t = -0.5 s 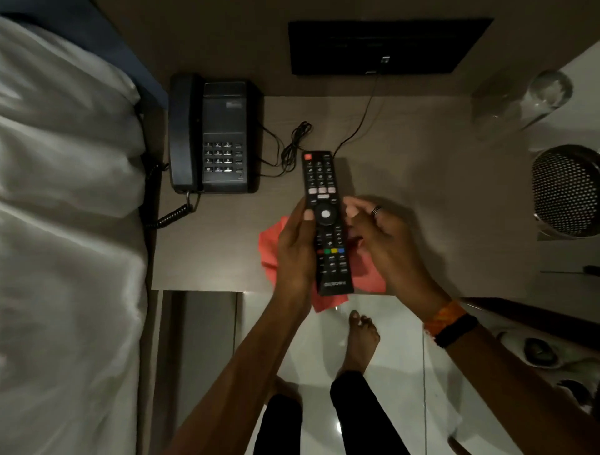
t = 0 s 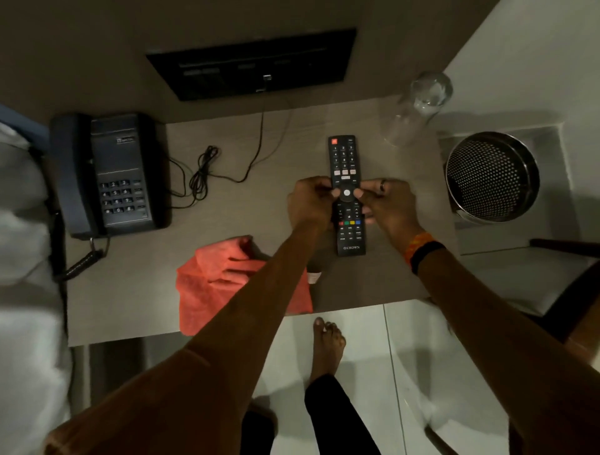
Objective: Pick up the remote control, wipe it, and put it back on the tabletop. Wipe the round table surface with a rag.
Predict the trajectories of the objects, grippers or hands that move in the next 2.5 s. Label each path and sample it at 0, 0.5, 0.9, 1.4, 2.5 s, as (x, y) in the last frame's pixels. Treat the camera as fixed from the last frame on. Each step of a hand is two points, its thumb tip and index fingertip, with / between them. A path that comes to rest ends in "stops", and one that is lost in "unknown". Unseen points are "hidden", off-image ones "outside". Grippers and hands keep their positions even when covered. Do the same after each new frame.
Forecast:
red cleaning rag: (234, 281) (234, 281) (227, 291) (222, 299) outside
left hand: (335, 194)/(335, 190) (279, 209)/(286, 202) (217, 295)/(208, 248) (218, 279)/(209, 267) outside
right hand: (359, 192)/(363, 185) (331, 206)/(330, 195) (265, 296)/(259, 266) (228, 311)/(233, 289) outside

